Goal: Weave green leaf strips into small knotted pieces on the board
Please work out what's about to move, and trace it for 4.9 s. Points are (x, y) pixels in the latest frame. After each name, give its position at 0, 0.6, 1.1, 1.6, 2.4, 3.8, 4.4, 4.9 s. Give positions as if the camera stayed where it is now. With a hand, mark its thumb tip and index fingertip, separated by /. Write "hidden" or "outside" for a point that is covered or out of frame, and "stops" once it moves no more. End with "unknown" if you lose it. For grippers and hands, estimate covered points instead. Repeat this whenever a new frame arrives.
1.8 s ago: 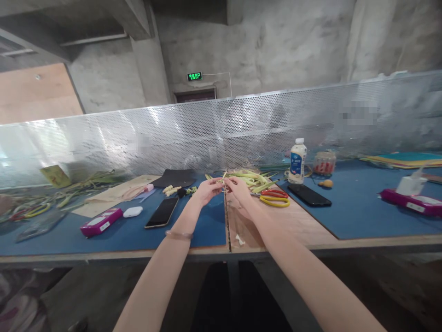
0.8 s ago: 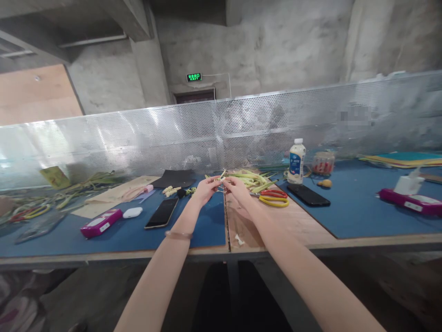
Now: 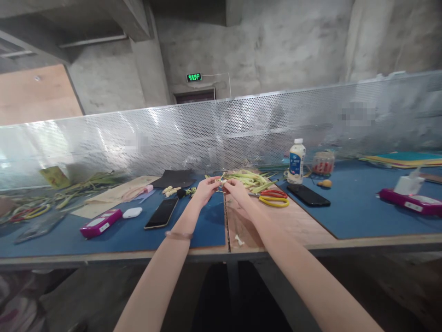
left hand: (219, 178)/(221, 177) (219, 179)/(222, 178) (218, 179)/(221, 178) (218, 180)/(221, 179) (219, 181)/(224, 181) (218, 180)/(220, 179) (221, 184)/(222, 183) (223, 186)/(226, 185)

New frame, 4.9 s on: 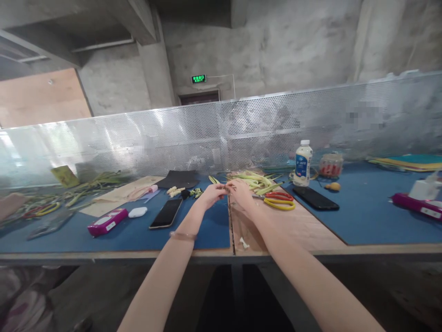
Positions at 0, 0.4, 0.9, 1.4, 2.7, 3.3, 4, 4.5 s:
left hand: (228, 187)/(230, 186) (227, 186)/(230, 185) (227, 186)/(230, 185) (228, 185)/(230, 182) (230, 186)/(231, 182) (228, 185)/(229, 182) (232, 184)/(233, 177) (230, 190)/(232, 184)
right hand: (226, 186)/(226, 182) (226, 186)/(225, 182) (228, 184)/(228, 180) (229, 182)/(230, 179) (231, 181)/(231, 177) (232, 180)/(232, 177) (231, 175)/(232, 173) (227, 179)/(227, 178)

